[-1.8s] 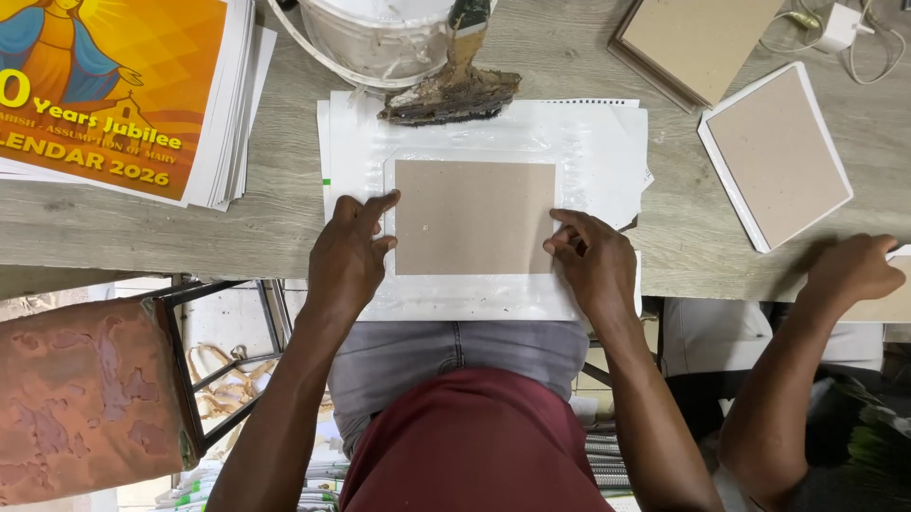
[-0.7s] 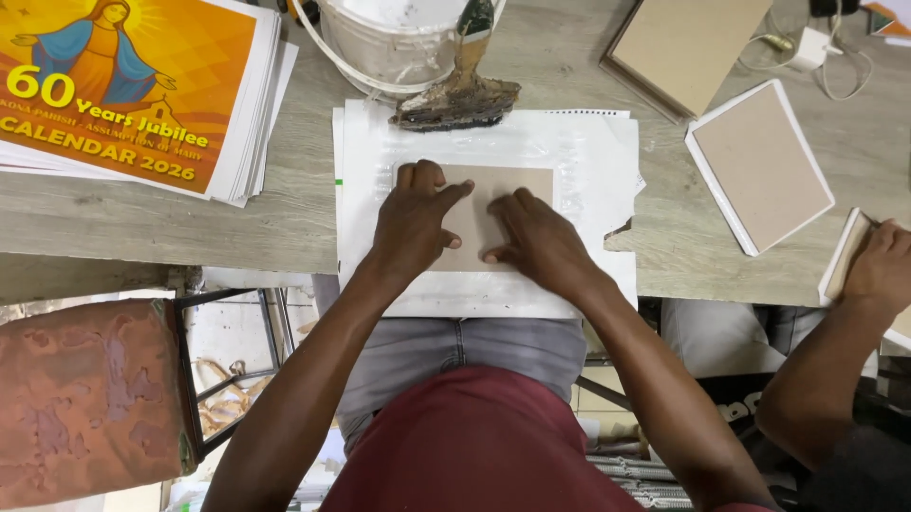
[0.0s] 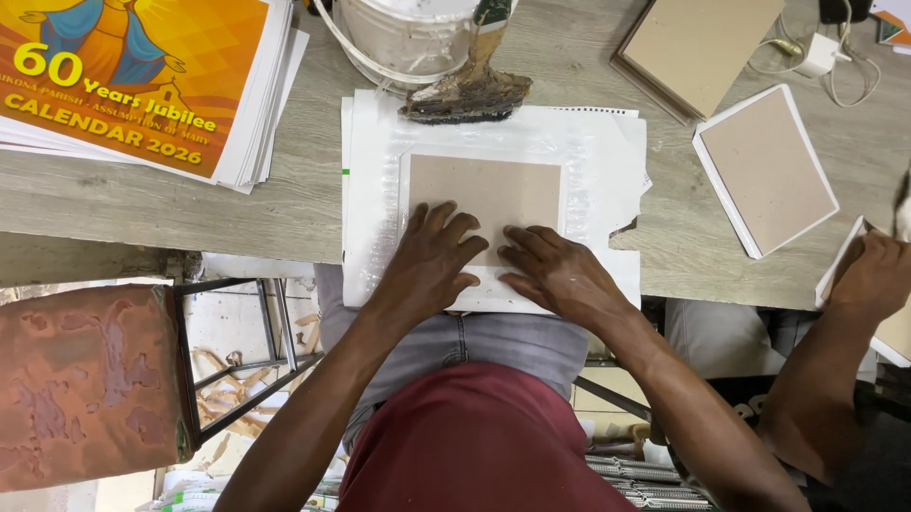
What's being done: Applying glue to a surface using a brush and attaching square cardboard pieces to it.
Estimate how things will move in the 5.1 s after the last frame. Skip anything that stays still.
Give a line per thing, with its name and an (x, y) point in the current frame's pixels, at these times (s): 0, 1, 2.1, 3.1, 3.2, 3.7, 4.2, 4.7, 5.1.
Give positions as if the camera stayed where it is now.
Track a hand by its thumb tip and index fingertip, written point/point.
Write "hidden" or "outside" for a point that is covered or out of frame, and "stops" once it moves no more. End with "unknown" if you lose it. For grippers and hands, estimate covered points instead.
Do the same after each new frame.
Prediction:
wide glue brush with wooden handle: (471, 84) (471, 84) (471, 84) outside outside outside (455, 59) (469, 168) (477, 129)
tan cardboard piece: (484, 210) (487, 216) (770, 202) (708, 209) stops
left hand: (476, 281)/(480, 250) (469, 330)/(488, 327) (478, 289)/(477, 288) (378, 216)/(397, 225) (378, 216)/(396, 223) (383, 215)/(374, 245) (394, 212)/(403, 205) (410, 231)/(377, 188) (408, 228)/(372, 191)
right hand: (503, 279)/(503, 255) (487, 272)/(482, 267) (718, 247)/(732, 232) outside outside outside unknown

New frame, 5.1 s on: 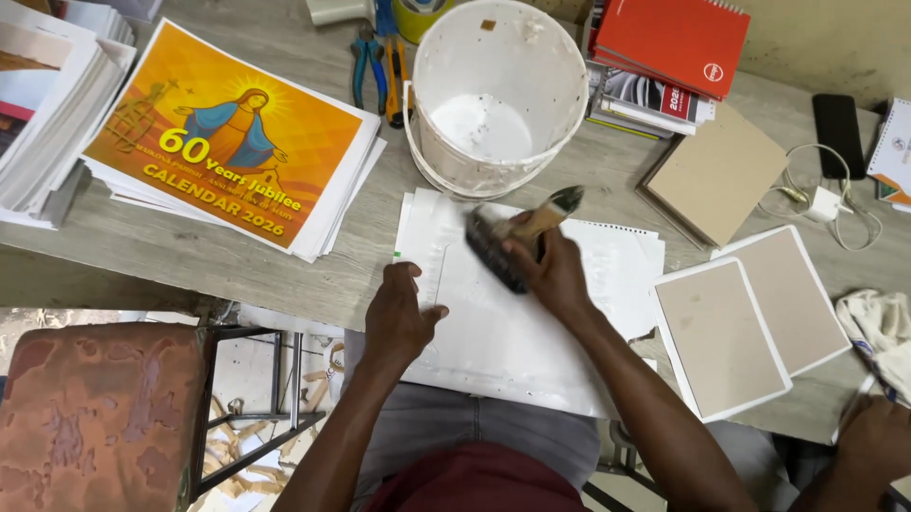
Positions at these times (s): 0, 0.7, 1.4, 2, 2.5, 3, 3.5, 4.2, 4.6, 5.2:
wide glue brush with wooden handle: (515, 236) (634, 335) (448, 417) (490, 307) (537, 265) (638, 345) (518, 395) (581, 233) (520, 204) (530, 203)
left hand: (443, 311)/(416, 275) (442, 313)/(423, 282) (417, 301)/(437, 292) (425, 324)/(404, 257) (442, 309)/(406, 248) (437, 297)/(410, 249) (439, 295)/(411, 248) (448, 317)/(418, 259) (445, 310)/(422, 264) (444, 307)/(426, 268)
right hand: (500, 249)/(518, 241) (603, 327)/(634, 329) (444, 412)/(429, 401) (467, 314)/(489, 309) (515, 263)/(543, 271) (615, 341)/(638, 328) (501, 401)/(491, 382) (557, 234)/(580, 231) (530, 210)/(544, 201) (648, 171)/(693, 178)

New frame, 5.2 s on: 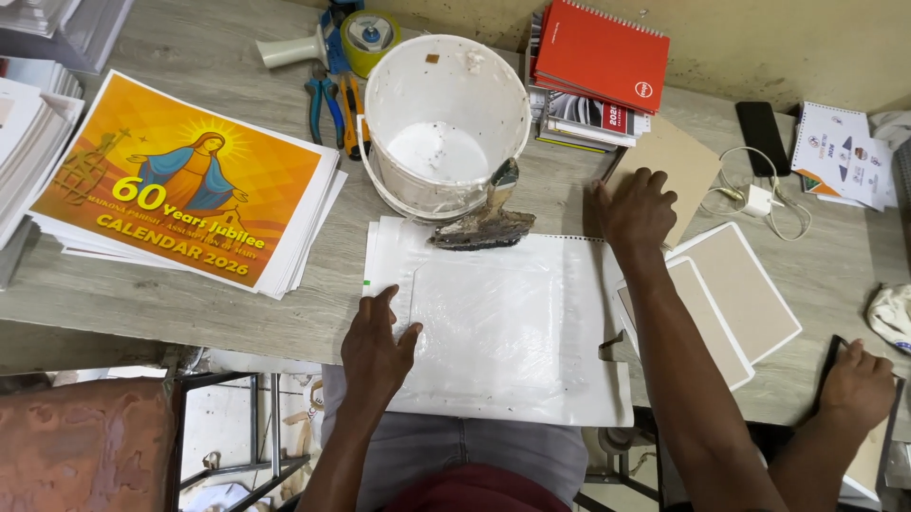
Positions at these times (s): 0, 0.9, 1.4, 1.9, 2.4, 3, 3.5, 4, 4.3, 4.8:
tan cardboard piece: (669, 174) (666, 177) (666, 198) (500, 330) (484, 323) (488, 320) stops
left hand: (414, 327)/(393, 290) (413, 327)/(394, 290) (413, 330)/(395, 290) (406, 332)/(411, 299) (407, 333)/(417, 301) stops
right hand: (597, 181)/(638, 185) (625, 207)/(628, 189) (720, 246)/(706, 237) (571, 343)/(582, 324) (551, 335)/(563, 321) (549, 343)/(552, 316) stops

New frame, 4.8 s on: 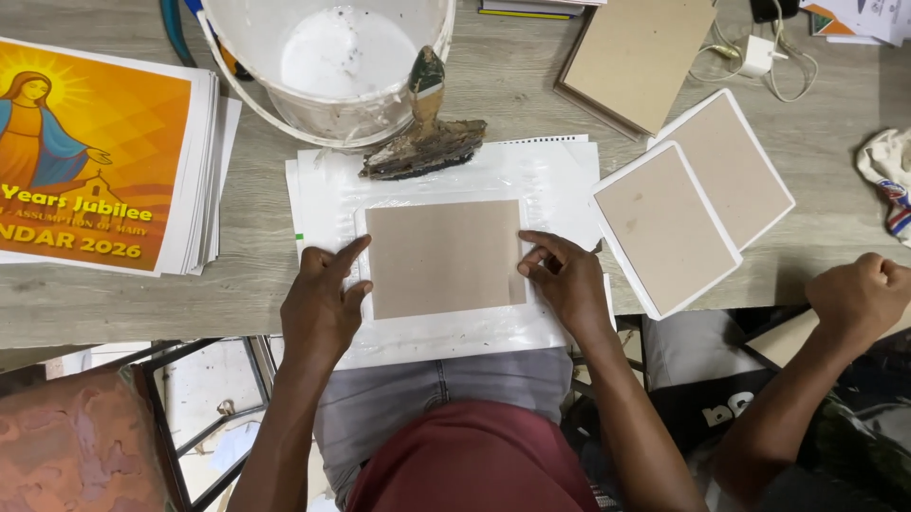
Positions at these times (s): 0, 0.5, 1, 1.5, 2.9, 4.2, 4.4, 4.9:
left hand: (363, 284)/(364, 244) (363, 283)/(364, 244) (362, 283)/(363, 245) (365, 284)/(364, 245) (367, 280)/(364, 245) (364, 283)/(369, 253) (391, 291)/(400, 252) (415, 274)/(420, 260)
right hand: (522, 270)/(519, 240) (522, 270)/(518, 244) (521, 271)/(518, 242) (522, 271)/(518, 243) (522, 270)/(518, 244) (523, 267)/(516, 248) (486, 285)/(470, 261) (439, 326)/(435, 307)

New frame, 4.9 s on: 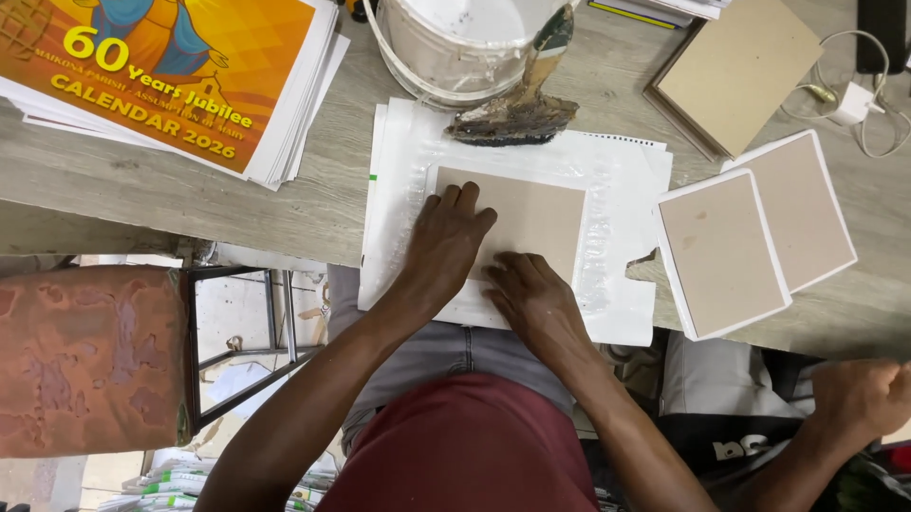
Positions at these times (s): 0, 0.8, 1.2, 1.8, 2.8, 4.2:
tan cardboard piece: (507, 230) (507, 237) (507, 236) (506, 236) (513, 235) (633, 272)
left hand: (472, 240)/(481, 227) (470, 289)/(486, 272) (469, 290)/(484, 270) (469, 293)/(482, 271) (470, 334)/(469, 313) (492, 309)/(480, 256)
right hand: (488, 291)/(488, 273) (482, 291)/(491, 278) (485, 290)/(492, 278) (491, 290)/(492, 281) (487, 288)/(483, 284) (672, 308)/(690, 272)

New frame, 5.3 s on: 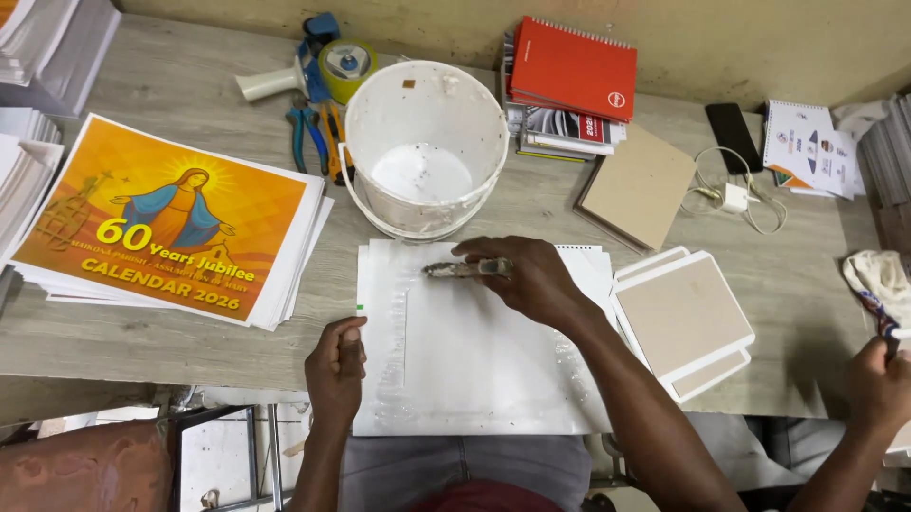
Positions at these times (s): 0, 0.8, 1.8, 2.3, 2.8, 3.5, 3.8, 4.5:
wide glue brush with wooden handle: (467, 267) (421, 162) (465, 312) (478, 276) (581, 317) (513, 429) (456, 455) (439, 436)
left hand: (353, 332)/(365, 324) (364, 331)/(372, 334) (405, 359)/(370, 315) (405, 358)/(370, 319) (408, 359)/(372, 323) (409, 357)/(379, 327) (411, 354)/(384, 327) (372, 341)/(383, 316)
right hand: (483, 278)/(466, 259) (416, 171)/(440, 155) (462, 317)/(463, 285) (460, 286)/(477, 270) (553, 308)/(583, 320) (494, 426)/(483, 408) (441, 448)/(429, 441) (423, 431)/(409, 422)

